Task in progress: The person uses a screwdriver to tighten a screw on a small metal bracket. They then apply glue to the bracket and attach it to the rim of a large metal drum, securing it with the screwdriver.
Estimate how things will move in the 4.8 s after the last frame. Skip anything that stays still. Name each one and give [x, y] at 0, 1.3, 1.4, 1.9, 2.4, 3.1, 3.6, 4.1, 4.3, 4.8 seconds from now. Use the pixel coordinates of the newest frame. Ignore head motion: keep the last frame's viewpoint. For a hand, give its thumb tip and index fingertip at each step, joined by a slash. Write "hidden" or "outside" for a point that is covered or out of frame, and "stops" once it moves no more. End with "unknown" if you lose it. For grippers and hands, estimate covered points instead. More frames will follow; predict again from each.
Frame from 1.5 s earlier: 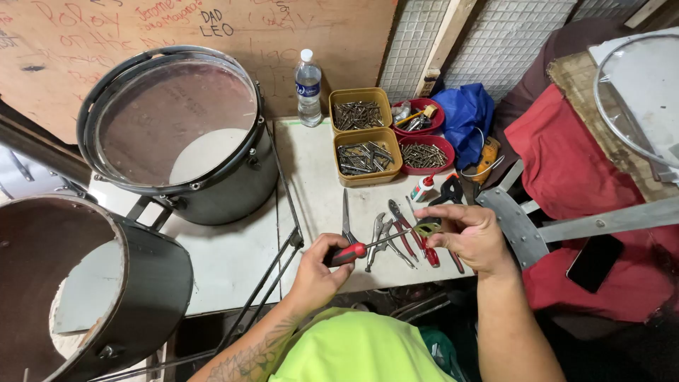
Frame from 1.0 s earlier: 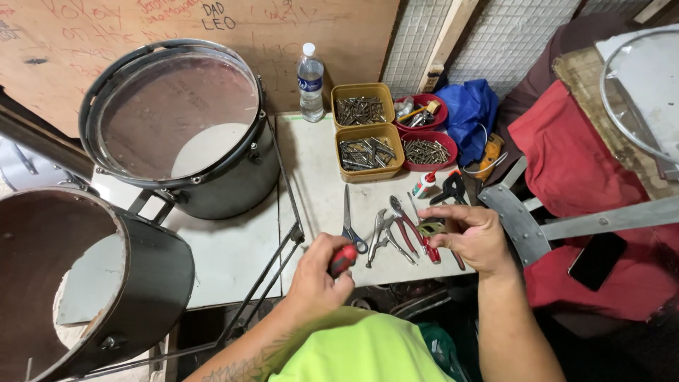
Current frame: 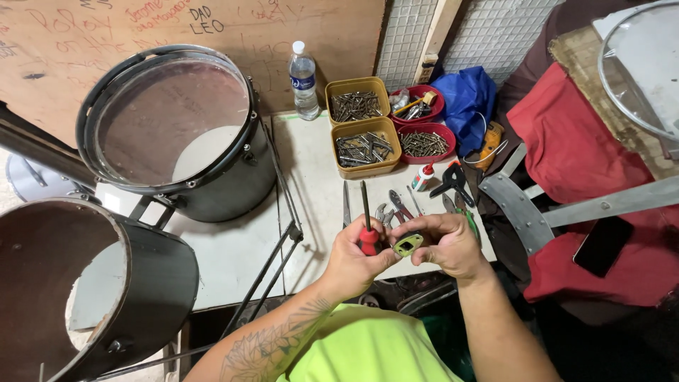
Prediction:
red and black handled screwdriver: [368, 225] [373, 233] [373, 233] [410, 246] [408, 229] [392, 241] [404, 254] [406, 257] [408, 255] [400, 246]
small metal bracket (drum lug): [408, 243] [419, 209] [418, 215] [411, 227] [411, 237] [396, 218] [401, 218] [406, 219] [408, 216] [404, 211]
left hand: [405, 253]/[385, 239] [398, 244]/[391, 239] [394, 239]/[388, 234] [399, 243]/[400, 236] [405, 234]/[406, 223] [394, 235]/[397, 228] [395, 245]/[404, 229] [397, 246]/[408, 229] [398, 245]/[408, 223] [389, 241]/[400, 216]
right hand: [413, 261]/[408, 228] [425, 216]/[424, 189] [426, 224]/[421, 196] [415, 237]/[405, 212] [414, 232]/[405, 210] [408, 218]/[395, 210] [413, 215]/[400, 205] [414, 223]/[408, 207] [416, 219]/[410, 204] [415, 209]/[404, 199]

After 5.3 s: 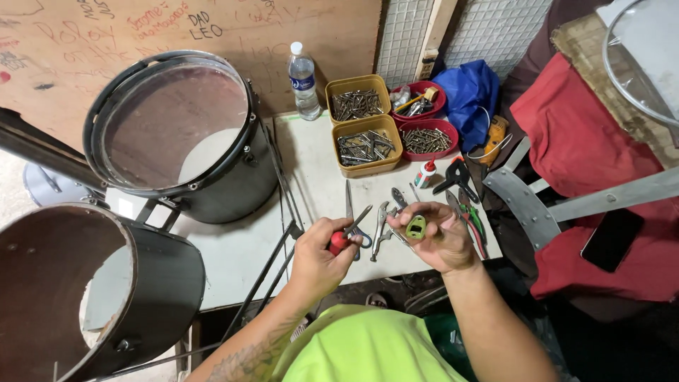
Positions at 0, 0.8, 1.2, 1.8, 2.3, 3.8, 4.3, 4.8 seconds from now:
red and black handled screwdriver: [347, 232] [372, 257] [381, 255] [389, 256] [380, 255] [380, 254] [365, 252] [361, 257]
small metal bracket (drum lug): [416, 226] [437, 235] [434, 236] [448, 236] [441, 233] [438, 229] [438, 238] [437, 236]
left hand: [358, 237]/[353, 220] [371, 270]/[362, 253] [359, 276]/[372, 238] [384, 272]/[383, 240] [362, 275]/[372, 243] [378, 270]/[373, 240] [357, 269]/[356, 238] [356, 272]/[351, 244]
right hand: [431, 230]/[414, 207] [451, 242]/[438, 221] [449, 245]/[439, 222] [467, 243]/[451, 221] [458, 241]/[441, 218] [453, 235]/[443, 214] [454, 240]/[441, 219] [453, 237]/[437, 219]

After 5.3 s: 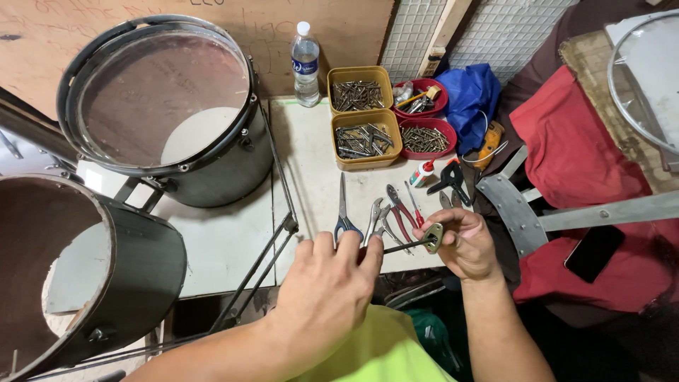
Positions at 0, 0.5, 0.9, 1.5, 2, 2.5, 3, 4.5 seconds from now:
red and black handled screwdriver: [385, 250] [384, 254] [383, 257] [379, 258] [377, 256] [384, 252] [387, 255] [367, 244]
left hand: [359, 275]/[373, 237] [356, 277]/[375, 237] [382, 273]/[376, 240] [380, 272]/[374, 247] [351, 281]/[366, 242] [359, 275]/[371, 238] [361, 278]/[376, 239] [381, 270]/[372, 258]

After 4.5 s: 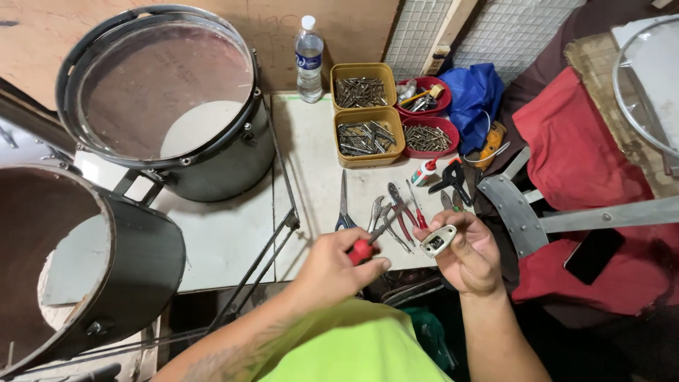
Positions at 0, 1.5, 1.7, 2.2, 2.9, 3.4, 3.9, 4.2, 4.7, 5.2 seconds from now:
red and black handled screwdriver: [371, 241] [375, 225] [388, 224] [384, 253] [387, 247] [392, 251] [391, 260] [394, 249] [383, 246] [382, 251]
small metal bracket (drum lug): [438, 240] [419, 247] [407, 254] [431, 237] [419, 227] [425, 226] [427, 230] [430, 228] [429, 224] [426, 222]
left hand: [385, 267]/[375, 255] [398, 244]/[395, 224] [406, 245]/[405, 233] [377, 276]/[380, 250] [355, 288]/[380, 241] [382, 278]/[389, 244] [388, 274]/[396, 253] [378, 278]/[391, 244] [366, 274]/[379, 241] [364, 274]/[379, 246]
right hand: [456, 235]/[449, 221] [434, 247]/[421, 227] [422, 247]/[408, 239] [442, 236]/[431, 220] [430, 229]/[423, 214] [436, 230]/[431, 214] [438, 233]/[432, 217] [440, 233]/[435, 216] [441, 225]/[435, 211] [437, 228]/[432, 204]

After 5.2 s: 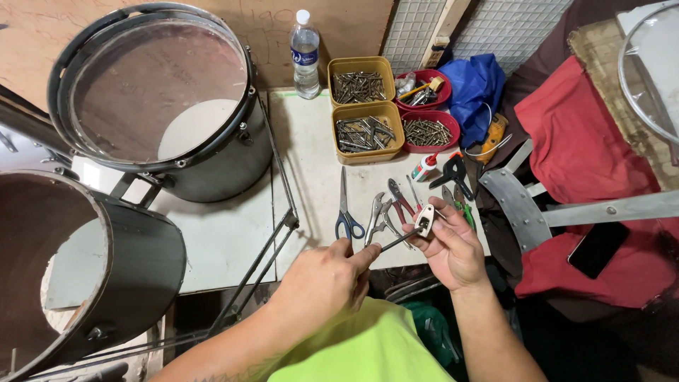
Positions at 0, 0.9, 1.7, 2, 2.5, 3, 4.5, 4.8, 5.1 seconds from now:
red and black handled screwdriver: [380, 250] [383, 254] [389, 246] [388, 254] [379, 242] [368, 244] [359, 224] stops
small metal bracket (drum lug): [424, 220] [432, 217] [438, 228] [429, 231] [421, 224] [425, 223] [396, 217] [402, 218] [402, 220]
left hand: [362, 275]/[376, 246] [374, 276]/[377, 252] [365, 269]/[385, 241] [381, 273]/[388, 253] [367, 260]/[376, 242] [355, 262]/[365, 243] [343, 236]/[354, 227] [339, 239]/[351, 227] [337, 236]/[351, 228]
right hand: [436, 225]/[431, 201] [439, 225]/[439, 202] [451, 223]/[447, 216] [440, 221]/[436, 218] [433, 220]/[431, 205] [447, 205]/[432, 205] [408, 217]/[398, 200] [416, 211]/[402, 199] [417, 212]/[404, 200]

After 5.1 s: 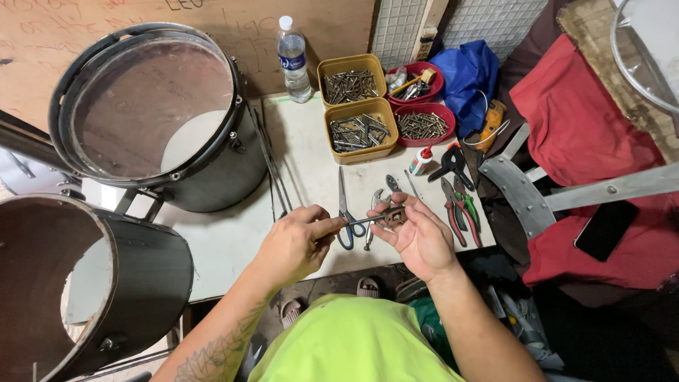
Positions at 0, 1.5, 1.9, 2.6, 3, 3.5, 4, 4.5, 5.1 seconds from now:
red and black handled screwdriver: [348, 223] [329, 228] [354, 228] [350, 232] [349, 244] [357, 248] [340, 213] [355, 249] [361, 245]
small metal bracket (drum lug): [394, 216] [395, 216] [366, 227] [382, 228] [385, 223] [381, 226] [394, 227] [383, 232] [391, 224]
left hand: [329, 237]/[341, 229] [324, 244]/[329, 226] [362, 242]/[361, 216] [343, 251]/[345, 229] [322, 268]/[341, 238] [340, 262]/[346, 252] [333, 243]/[337, 214] [328, 262]/[340, 261] [333, 267]/[355, 238]
right hand: [408, 207]/[394, 197] [404, 206]/[395, 197] [377, 217]/[376, 212] [390, 229]/[381, 208] [394, 222]/[384, 210] [388, 225]/[380, 212] [403, 225]/[394, 214] [390, 230]/[381, 217] [397, 225]/[390, 211]

